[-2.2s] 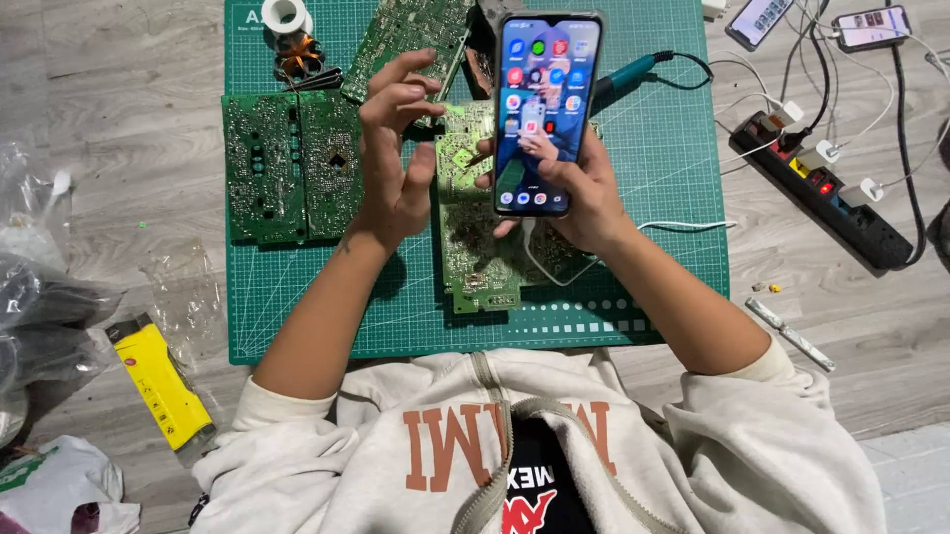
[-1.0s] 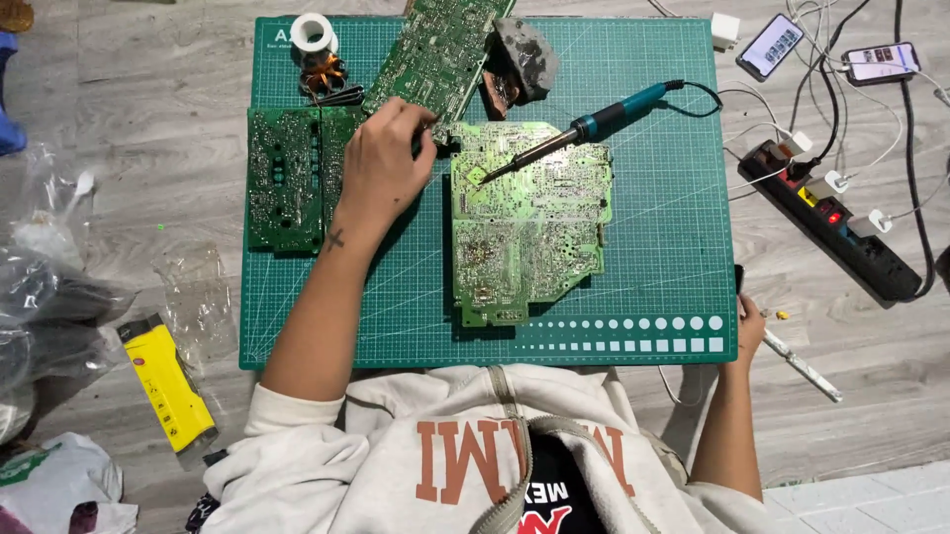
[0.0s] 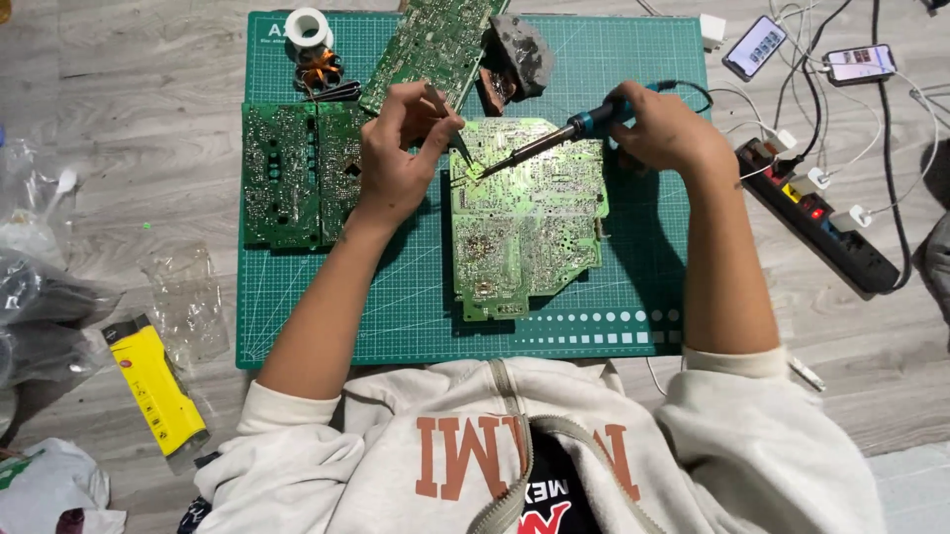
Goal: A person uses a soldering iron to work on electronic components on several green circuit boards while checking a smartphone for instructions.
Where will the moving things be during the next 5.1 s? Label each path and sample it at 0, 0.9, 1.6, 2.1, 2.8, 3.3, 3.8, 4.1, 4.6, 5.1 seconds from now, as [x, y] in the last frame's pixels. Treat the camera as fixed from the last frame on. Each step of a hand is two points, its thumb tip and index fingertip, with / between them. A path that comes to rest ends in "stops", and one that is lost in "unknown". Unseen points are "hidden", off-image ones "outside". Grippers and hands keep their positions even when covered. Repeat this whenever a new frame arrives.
teal-handled soldering iron: [582, 126] [637, 76] [633, 85] [632, 92] [631, 93] [632, 95] [634, 90] [630, 100] [629, 90] [632, 100]
left hand: [459, 112]/[445, 99] [461, 121]/[460, 96] [462, 125]/[463, 99] [468, 127]/[466, 101] [467, 125]/[467, 91] [475, 135]/[478, 106] [473, 136]/[478, 109] [471, 131]/[471, 112] [452, 135]/[468, 104] [457, 139]/[476, 109]
right hand: [620, 136]/[614, 109] [670, 48]/[707, 44] [662, 56]/[688, 41] [659, 58]/[669, 37] [663, 59]/[671, 41] [662, 60]/[669, 40] [661, 61]/[673, 35] [644, 72]/[657, 39] [652, 53]/outside [609, 122]/[607, 89]

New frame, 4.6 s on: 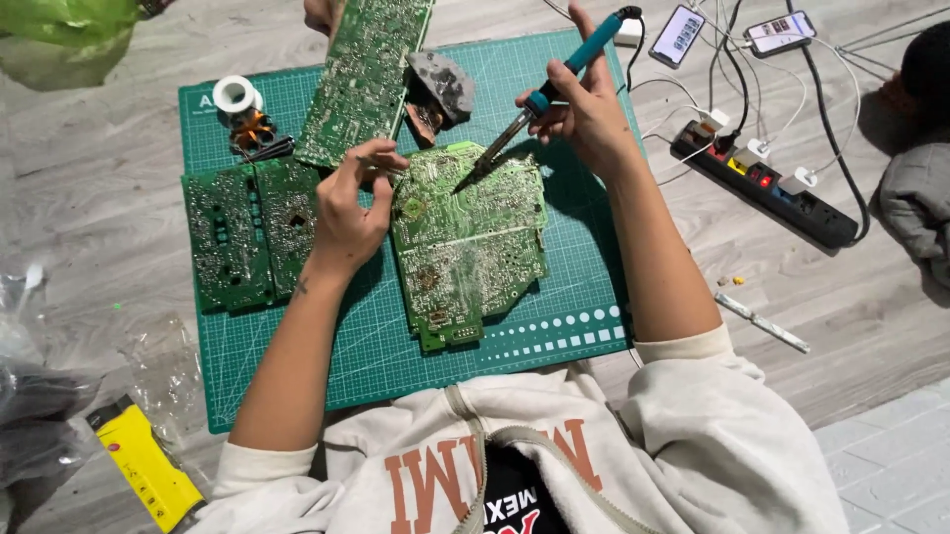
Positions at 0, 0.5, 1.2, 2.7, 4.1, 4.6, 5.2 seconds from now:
teal-handled soldering iron: [539, 102] [542, 111] [554, 131] [459, 187] [461, 191] [482, 143] [454, 173]
long dark tweezers: [382, 166] [385, 167] [389, 175] hidden hidden [435, 195] hidden
left hand: [385, 170]/[391, 140] [390, 173]/[399, 144] [390, 177]/[401, 151] [432, 196]/[428, 175] [440, 198]/[425, 171] [420, 191]/[423, 183] [446, 195]/[433, 149]
right hand: [553, 65]/[573, 5] [528, 134]/[524, 103] [538, 148]/[537, 126] [452, 211]/[447, 173] [453, 211]/[447, 178] [479, 147]/[487, 124] [473, 172]/[465, 163]

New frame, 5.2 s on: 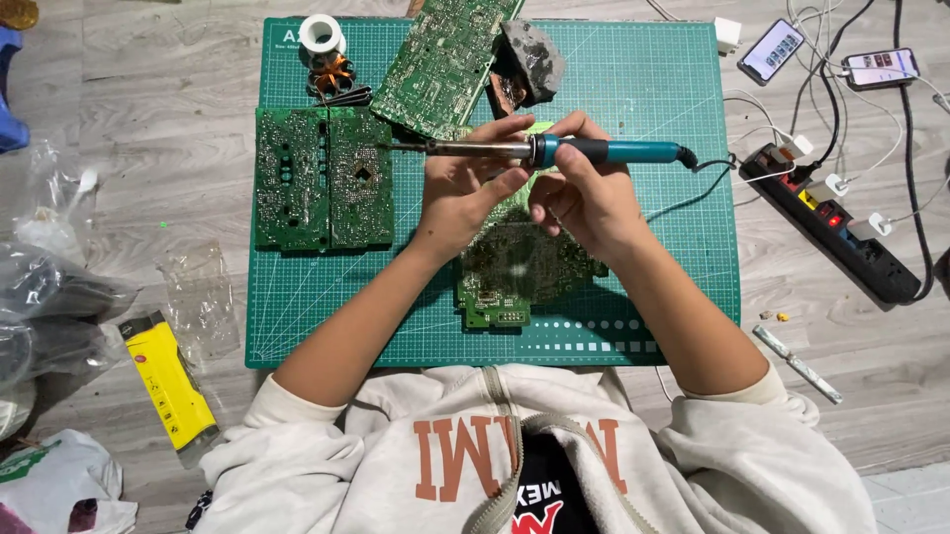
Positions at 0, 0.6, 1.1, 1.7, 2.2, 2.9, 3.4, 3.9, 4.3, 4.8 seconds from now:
teal-handled soldering iron: [542, 150] [536, 178] [518, 170] [400, 155] [400, 196] [381, 243] [398, 260] [418, 229] [432, 221] [432, 221]
large light-green circuit board: [527, 230] [527, 230] [527, 230] [527, 230] [527, 230] [527, 230] [523, 231] [577, 201] [577, 198] [586, 196]
left hand: [532, 172]/[527, 121] [507, 184]/[510, 148] [507, 173]/[522, 147] [370, 136]/[415, 118] [368, 179]/[412, 167] [355, 218]/[395, 204] [413, 264]/[400, 234] [425, 228]/[410, 205] [438, 215]/[405, 187] [313, 70]/[303, 66]
right hand: [565, 153]/[554, 142] [548, 194]/[559, 161] [522, 198]/[552, 151] [615, 294]/[619, 281] [630, 248]/[623, 216] [618, 289]/[613, 271] [500, 335]/[475, 294] [530, 300]/[517, 249] [535, 302]/[523, 248] [532, 253]/[517, 214]

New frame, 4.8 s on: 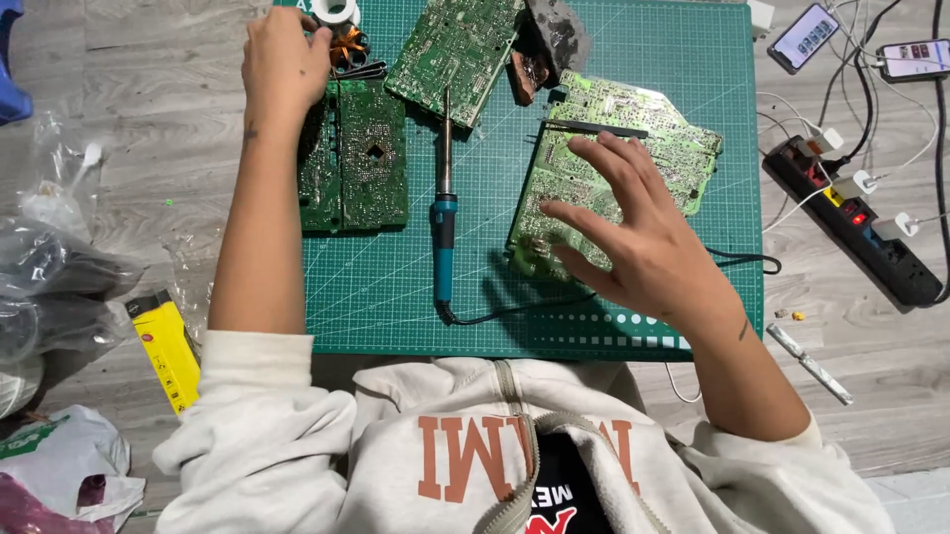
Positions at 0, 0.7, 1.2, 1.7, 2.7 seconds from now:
cluster of grey rings with orange wire: [346, 47] [333, 15] [400, 31] [500, 121] [442, 101]
left hand: [319, 35]/[308, 31] [304, 15]/outside [402, 70]/[376, 49] [501, 164]/[470, 56] [429, 63]/[445, 76]
right hand: [553, 245]/[540, 204] [550, 210]/[536, 181] [533, 172]/[549, 125] [527, 163]/[542, 158] [661, 75]/[665, 86]

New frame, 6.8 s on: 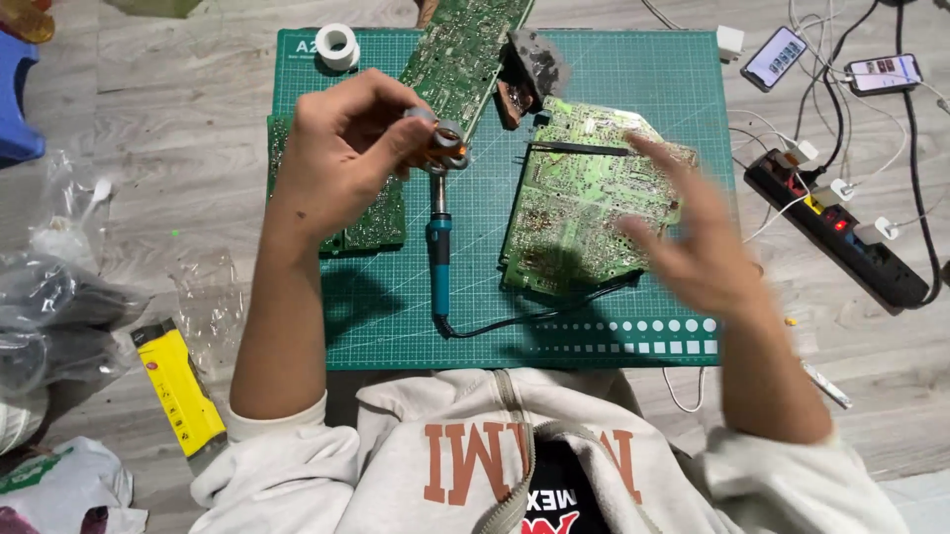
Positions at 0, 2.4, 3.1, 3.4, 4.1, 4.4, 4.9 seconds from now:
cluster of grey rings with orange wire: [438, 142] [328, 116] [435, 176] [417, 137] [374, 119] [333, 148] [325, 123]
left hand: [433, 126]/[426, 118] [334, 104]/[326, 94] [435, 185]/[439, 167] [404, 136]/[409, 125] [358, 118]/[364, 111] [336, 155]/[335, 141] [318, 126]/[313, 121]

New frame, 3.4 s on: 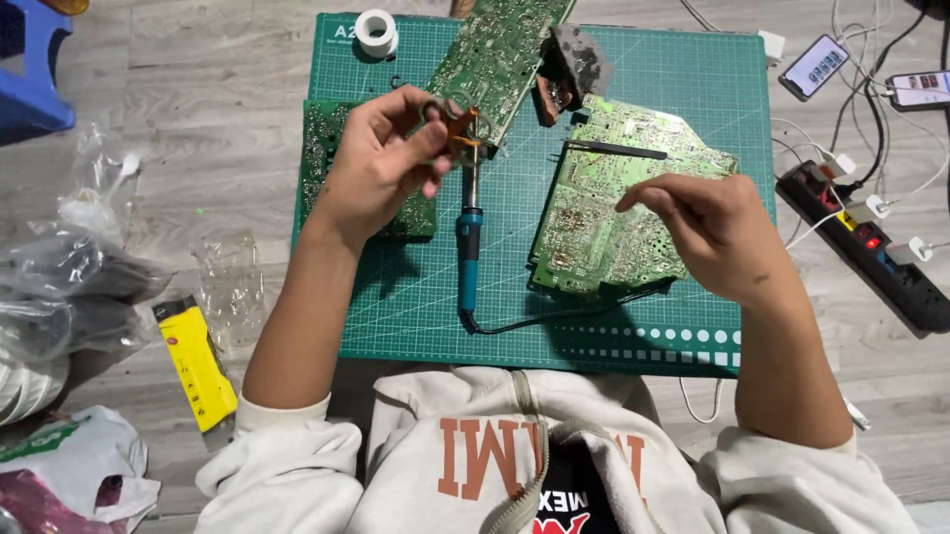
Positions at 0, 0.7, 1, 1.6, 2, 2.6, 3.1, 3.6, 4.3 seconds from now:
cluster of grey rings with orange wire: [459, 129] [415, 110] [371, 138] [367, 111] [356, 128] [363, 127] [372, 112] [486, 85] [544, 124]
small dark metal clippers: [408, 95] [408, 95] [408, 95] [408, 95] hidden hidden hidden [511, 87] [570, 123]
left hand: [446, 128]/[451, 117] [400, 107]/[405, 102] [374, 144]/[373, 131] [360, 114]/[355, 110] [341, 123]/[334, 117] [345, 123]/[341, 121] [365, 107]/[336, 59] [501, 107]/[497, 62] [566, 141]/[563, 120]
right hand: [641, 193]/[624, 207] [744, 202]/[724, 212] [760, 192]/[745, 199] [598, 180]/[585, 124] [405, 87]/[398, 88] [418, 91]/[416, 97] [423, 70]/[418, 65] [523, 96]/[502, 93] [587, 129]/[573, 121]

